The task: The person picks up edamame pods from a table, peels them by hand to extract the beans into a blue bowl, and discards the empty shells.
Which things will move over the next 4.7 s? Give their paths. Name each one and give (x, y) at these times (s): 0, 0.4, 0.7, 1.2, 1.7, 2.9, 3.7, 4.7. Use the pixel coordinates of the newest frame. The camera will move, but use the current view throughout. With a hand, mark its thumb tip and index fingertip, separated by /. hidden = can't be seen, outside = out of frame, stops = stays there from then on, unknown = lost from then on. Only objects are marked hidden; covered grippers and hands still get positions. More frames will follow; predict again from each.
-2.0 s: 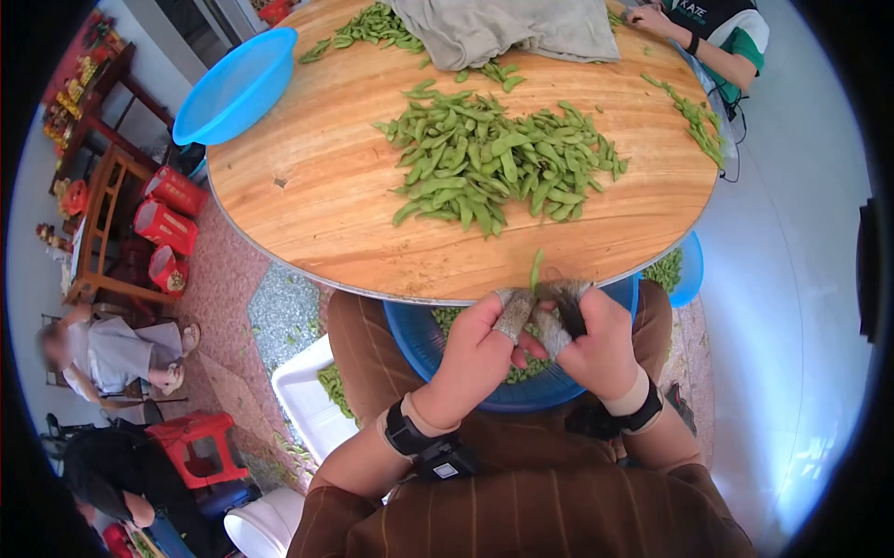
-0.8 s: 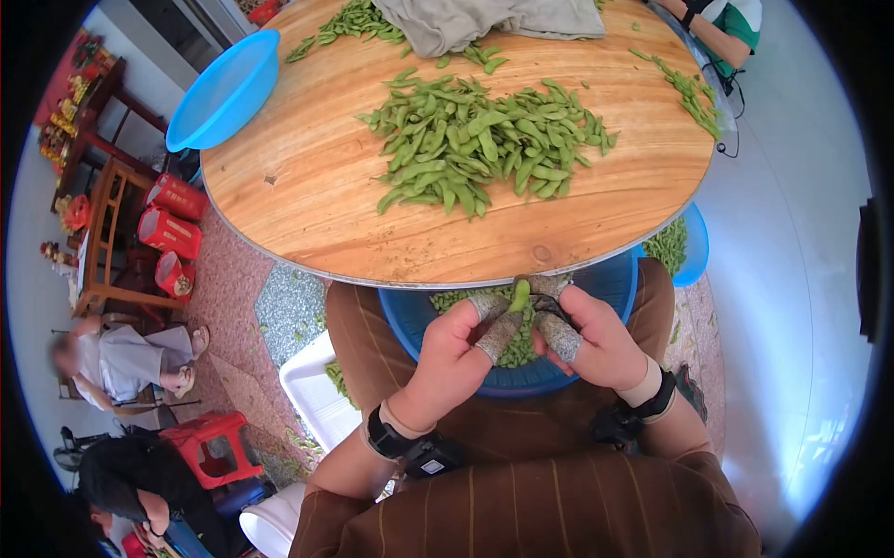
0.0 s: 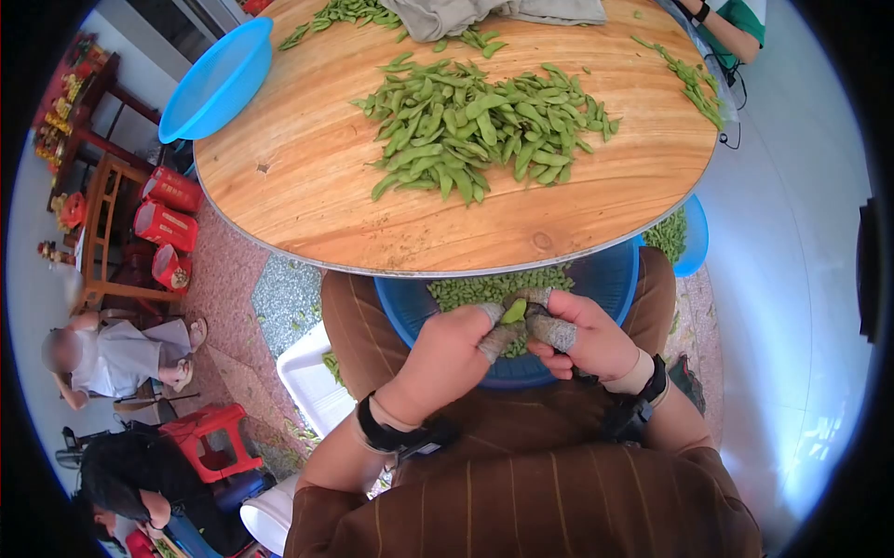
small black-handled knife: (539, 312) (529, 333) (514, 324) (528, 309) (532, 304) (541, 313) (555, 314) (594, 248)
green edamame pod: (514, 311) (503, 333) (488, 319) (512, 314) (509, 312) (519, 315) (514, 307) hidden
left hand: (505, 331)/(506, 322) (486, 337)/(507, 345) (479, 345)/(484, 334) (498, 335)/(505, 340) (494, 333)/(502, 334) (492, 331)/(508, 336) (505, 331)/(514, 313) (535, 268)/(548, 249)
right hand: (534, 326)/(512, 311) (529, 343)/(500, 323) (509, 336)/(493, 331) (517, 319)/(516, 322) (515, 323)/(515, 308) (522, 334)/(516, 333) (541, 325)/(544, 312) (560, 248)/(565, 229)

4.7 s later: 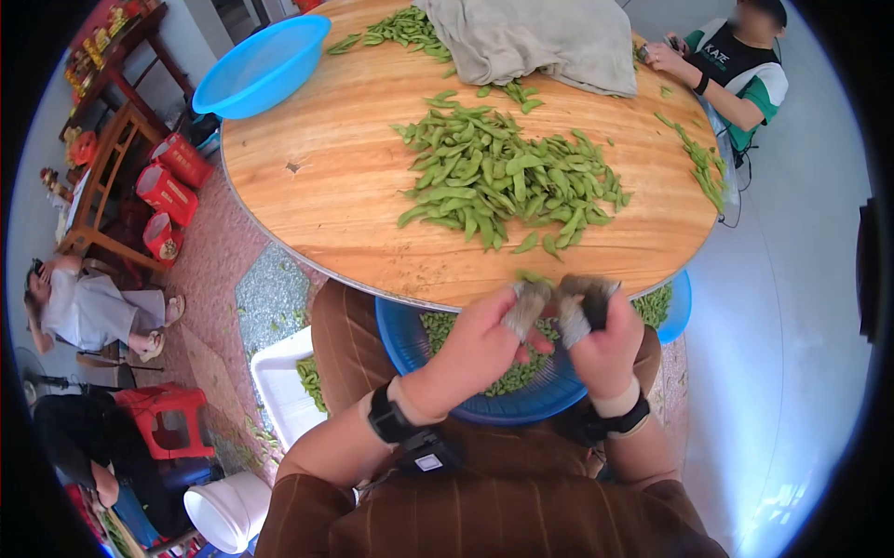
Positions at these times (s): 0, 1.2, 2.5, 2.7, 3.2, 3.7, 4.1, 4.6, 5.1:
small black-handled knife: (595, 307) (543, 354) (525, 369) (526, 378) (588, 279) (575, 329) (553, 346) (540, 362) (535, 367)
green edamame pod: (532, 279) (525, 348) (496, 381) (505, 395) hidden hidden hidden hidden hidden
green edamame pod: (550, 247) (550, 247) (550, 247) (550, 247) (550, 247) (525, 321) (499, 329) (505, 347) (508, 358)
left hand: (542, 317)/(554, 302) (494, 367)/(504, 349) (483, 386)/(479, 381) (508, 417)/(511, 420) (309, 387)/(300, 379) (520, 352)/(536, 335) (493, 359)/(509, 331) (492, 364)/(507, 350) (495, 355)/(505, 364)
right hand: (565, 303)/(572, 287) (537, 372)/(518, 348) (516, 377)/(528, 367) (508, 396)/(516, 400) (567, 286)/(580, 274) (547, 342)/(545, 322) (529, 359)/(537, 325) (533, 373)/(517, 337) (530, 379)/(520, 345)

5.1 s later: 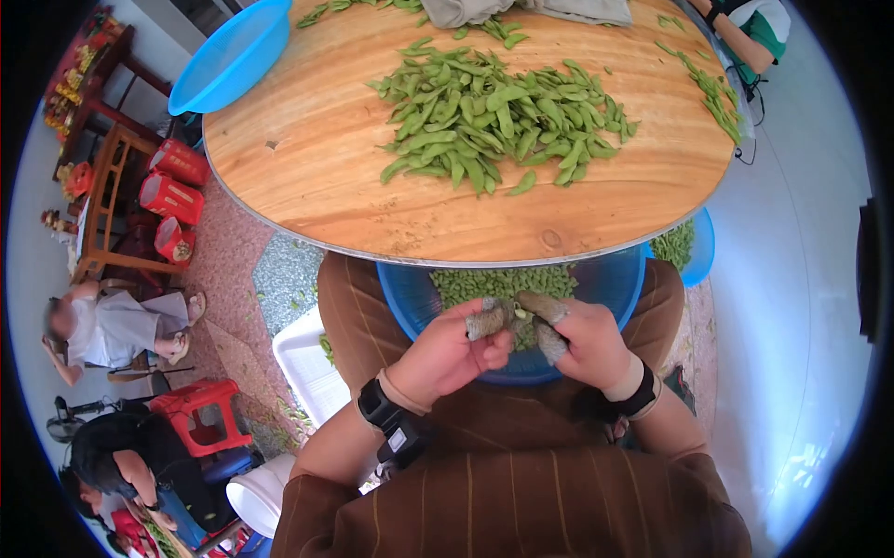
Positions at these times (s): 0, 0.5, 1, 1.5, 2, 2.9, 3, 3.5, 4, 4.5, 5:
small black-handled knife: (545, 322) (546, 311) (550, 278) (539, 193) (569, 279) (550, 309) (551, 310) (538, 322) (553, 300) (534, 319) (592, 261)
green edamame pod: (517, 314) (497, 309) (459, 320) hidden hidden hidden hidden hidden hidden hidden hidden
green edamame pod: (522, 184) (522, 184) (522, 184) (507, 207) (514, 307) (512, 300) (510, 298) (506, 312) (511, 315) (504, 329) (373, 334)
left hand: (498, 313)/(510, 322) (470, 313)/(494, 320) (452, 335)/(462, 322) (339, 342)/(329, 319) (508, 329)/(524, 331) (490, 324)/(500, 310) (488, 325)/(495, 311) (489, 304)/(506, 315) (493, 314)/(506, 336) (488, 323)/(489, 349) (358, 341)/(372, 342)
right hand: (541, 336)/(526, 299) (519, 327)/(524, 305) (528, 295)/(537, 275) (521, 207)/(540, 187) (545, 314)/(538, 290) (545, 327)/(516, 288) (541, 325)/(517, 284) (540, 332)/(520, 290) (528, 319)/(525, 294) (514, 346)/(511, 319) (566, 273)/(577, 252)

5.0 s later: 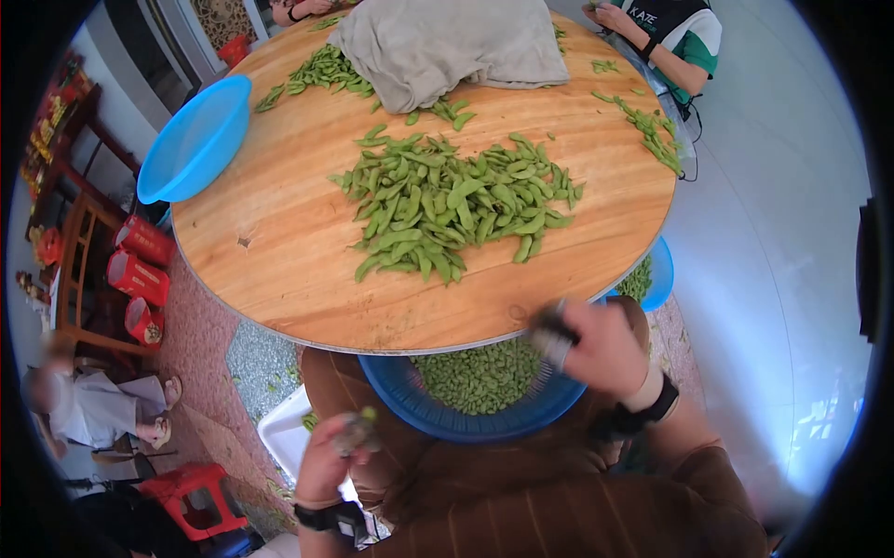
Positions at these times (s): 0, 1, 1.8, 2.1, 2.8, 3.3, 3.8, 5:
small black-handled knife: (556, 328) (551, 353) (542, 367) (539, 373) (534, 391) (521, 378) (526, 371) (534, 358)
green edamame pod: hidden (515, 343) (511, 360) (516, 372) (511, 397) (499, 372) stops
left hand: (355, 425)/(367, 424) (502, 374)/(521, 367) (489, 389)/(508, 375) (497, 398)/(510, 385) (487, 398)/(515, 406) (481, 398)/(483, 394) (472, 401)/(481, 388) (500, 385)/(504, 370)
right hand: (535, 342)/(542, 322) (544, 373)/(534, 351) (541, 383)/(514, 361) (534, 387)/(507, 373) (536, 401)/(500, 384) (512, 390)/(491, 375) (514, 386)/(518, 369) (517, 374)/(510, 369)

